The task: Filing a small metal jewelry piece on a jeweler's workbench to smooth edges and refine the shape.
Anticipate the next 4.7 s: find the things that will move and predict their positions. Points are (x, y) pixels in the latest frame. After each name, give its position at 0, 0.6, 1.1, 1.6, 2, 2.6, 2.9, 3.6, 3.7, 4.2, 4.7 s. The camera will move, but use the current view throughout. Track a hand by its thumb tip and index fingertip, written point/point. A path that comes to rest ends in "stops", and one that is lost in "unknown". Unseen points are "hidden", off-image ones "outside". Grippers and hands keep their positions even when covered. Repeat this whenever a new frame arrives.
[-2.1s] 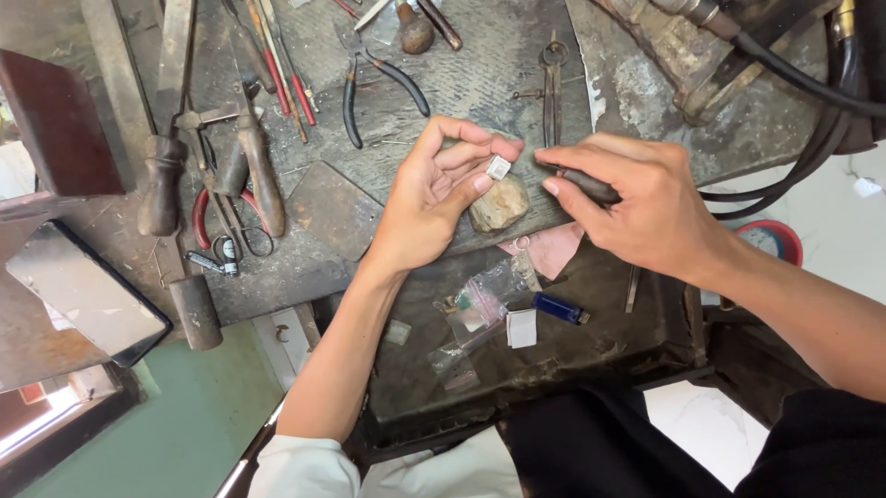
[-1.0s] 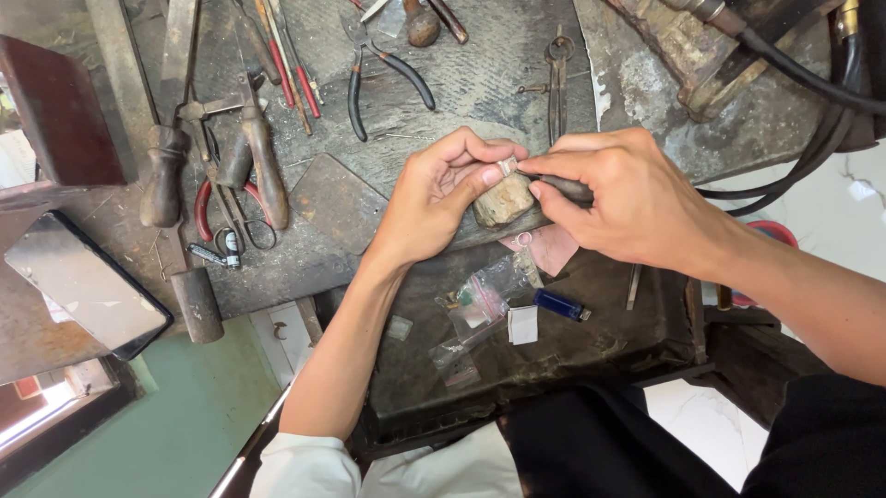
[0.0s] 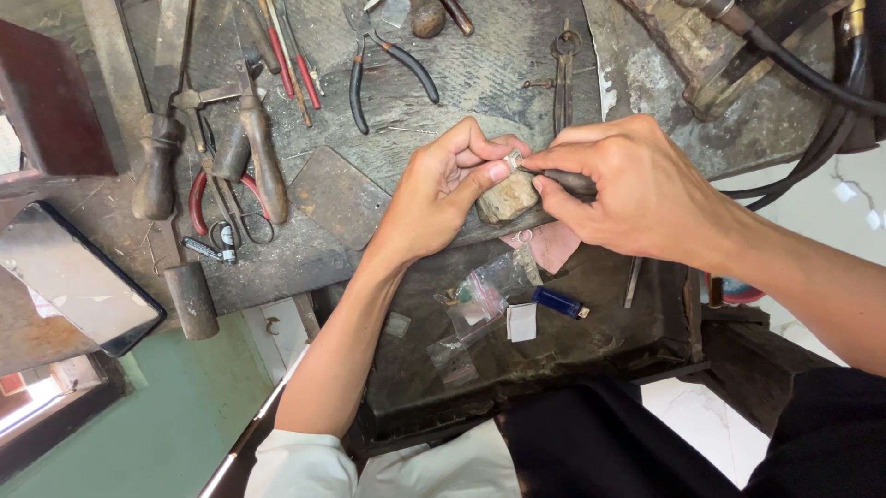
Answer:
right hand: (537, 177)/(519, 160) (538, 172)/(521, 160) (547, 171)/(557, 171) (535, 173)/(527, 166) (538, 169)/(521, 158) (544, 168)/(519, 162) (540, 166)/(546, 181) (535, 163)/(560, 190) (535, 164)/(531, 170) (543, 169)/(529, 160) (544, 169)/(527, 163)

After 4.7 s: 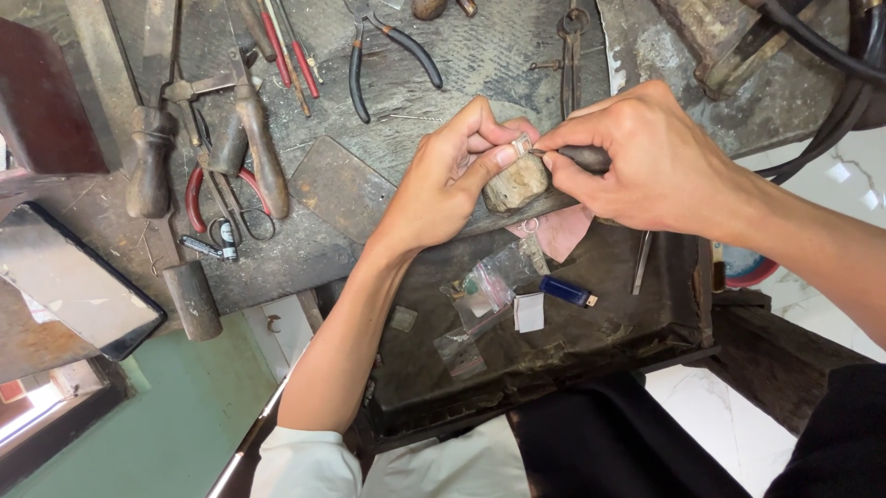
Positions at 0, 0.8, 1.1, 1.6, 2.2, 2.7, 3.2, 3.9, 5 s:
wooden-handled graver: (584, 158) (567, 162) (561, 163) (585, 152) (584, 152) (579, 152) (577, 140) (585, 150) (582, 165)
left hand: (514, 150)/(499, 154) (510, 149)/(492, 156) (510, 147)/(498, 154) (514, 144)/(501, 151) (515, 147)/(502, 151) (514, 147)/(500, 151) (513, 146)/(496, 153) (515, 145)/(512, 143) (512, 148)/(518, 148)
right hand: (553, 152)/(535, 147) (548, 148)/(566, 173) (547, 159)/(578, 171) (553, 150)/(541, 151) (550, 149)/(540, 150) (550, 147)/(550, 163) (548, 148)/(546, 158) (554, 140)/(547, 142) (549, 158)/(535, 141)

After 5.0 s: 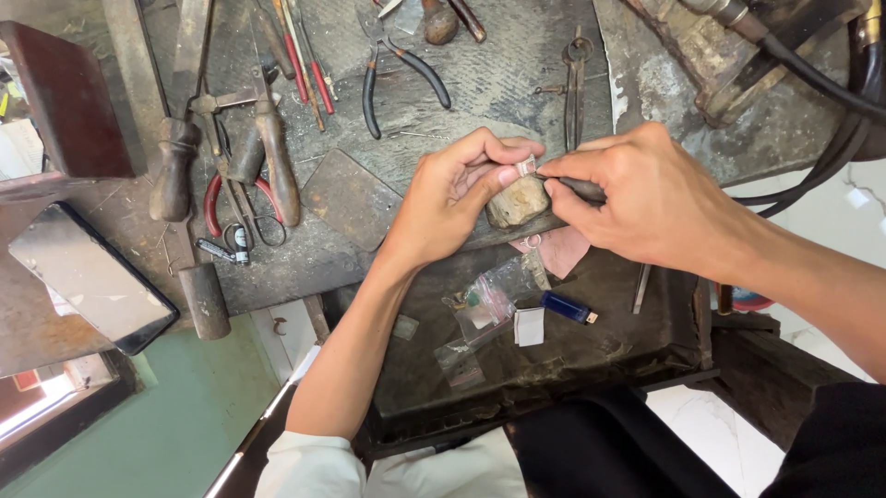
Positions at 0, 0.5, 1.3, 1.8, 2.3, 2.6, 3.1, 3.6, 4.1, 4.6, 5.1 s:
left hand: (516, 172)/(521, 171) (520, 171)/(499, 180) (520, 170)/(501, 179) (521, 170)/(503, 176) (519, 170)/(504, 173) (519, 169)/(503, 175) (521, 167)/(506, 173) (521, 168)/(505, 173) (520, 173)/(507, 176) (522, 171)/(512, 174) (522, 169)/(504, 175)
right hand: (551, 182)/(538, 165) (548, 182)/(537, 167) (551, 178)/(539, 171) (551, 178)/(582, 194) (548, 175)/(575, 200) (549, 176)/(535, 166) (550, 174)/(536, 163) (553, 177)/(555, 186) (555, 175)/(579, 197) (552, 175)/(578, 203) (556, 174)/(540, 167)

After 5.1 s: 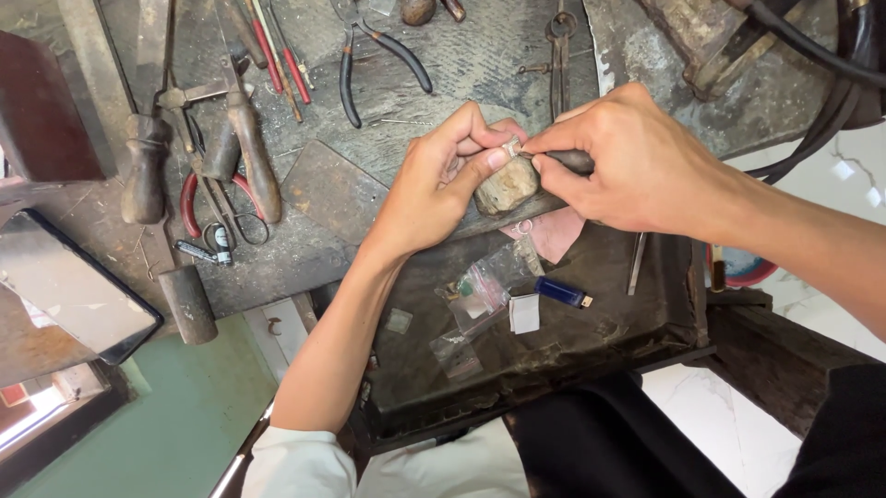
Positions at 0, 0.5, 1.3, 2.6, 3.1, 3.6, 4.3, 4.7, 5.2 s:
right hand: (538, 156)/(523, 150) (541, 155)/(519, 144) (549, 163)/(565, 182) (535, 156)/(517, 143) (535, 156)/(518, 148) (536, 155)/(523, 149) (538, 151)/(548, 175) (542, 156)/(573, 173) (538, 152)/(546, 174)

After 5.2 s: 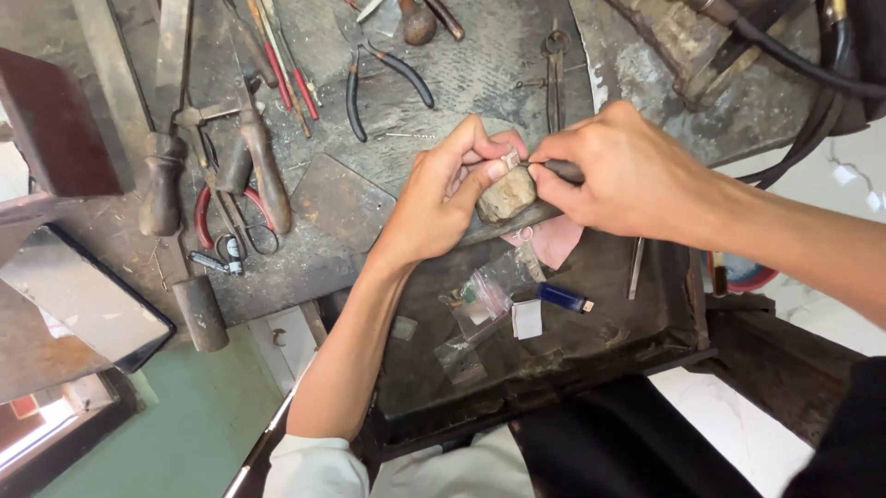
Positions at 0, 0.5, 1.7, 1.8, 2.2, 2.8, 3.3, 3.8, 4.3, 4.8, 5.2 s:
small silver ring: (511, 159) (495, 158) (477, 162) (485, 164) (489, 150) (506, 159) (506, 159) (508, 159) (487, 143) stops
wooden-handled graver: (563, 170) (569, 96) (510, 68) (510, 68) (493, 66) (455, 68) stops
silver rotary handpiece: outside outside outside outside outside outside outside (680, 160) (785, 169) (676, 109) (663, 114)
left hand: (499, 162)/(488, 168) (489, 167)/(474, 147) (500, 172)/(478, 140) (508, 176)/(491, 143) (503, 164)/(496, 138) (497, 166)/(505, 139) (497, 165)/(510, 141) (499, 160)/(510, 138) (489, 153)/(490, 122) (472, 174)/(489, 132) (372, 222)/(350, 188)
right hand: (536, 164)/(545, 184) (547, 91)/(525, 50) (581, 112)/(592, 112) (574, 106)/(584, 95) (507, 98)/(506, 85) (638, 18)/outside outside (675, 143)/(681, 137) (766, 179)/(795, 139) (643, 112)/(681, 87) (637, 116)/(674, 89)

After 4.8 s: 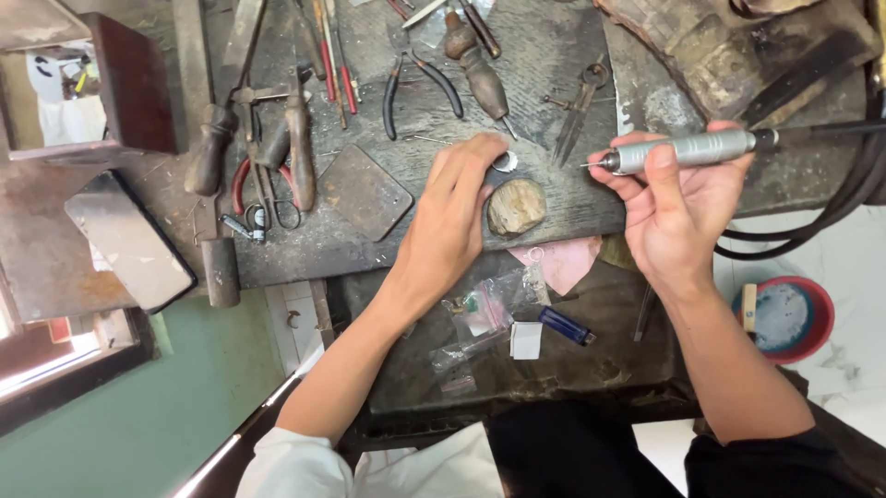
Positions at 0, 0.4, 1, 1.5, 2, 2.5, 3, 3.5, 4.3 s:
silver rotary handpiece: (682, 151) (674, 154) (674, 151) (674, 151) (675, 153) (657, 163) (658, 163) (660, 158) (668, 156)
white wax stick: hidden hidden hidden hidden (507, 197) (549, 199) (549, 201) (526, 187) (341, 73)
left hand: (481, 185)/(502, 148) (380, 213)/(364, 177) (176, 29)/(173, 12) (176, 2)/outside (498, 221)/(512, 221) (545, 218)/(540, 222) (547, 221)/(539, 225) (516, 209)/(527, 205) (508, 177)/(525, 146)
right hand: (657, 152)/(699, 133) (652, 155)/(693, 134) (650, 151)/(691, 132) (649, 149)/(692, 136) (638, 165)/(693, 128) (621, 180)/(674, 141) (624, 176)/(676, 139) (630, 171)/(680, 137) (658, 156)/(688, 137)

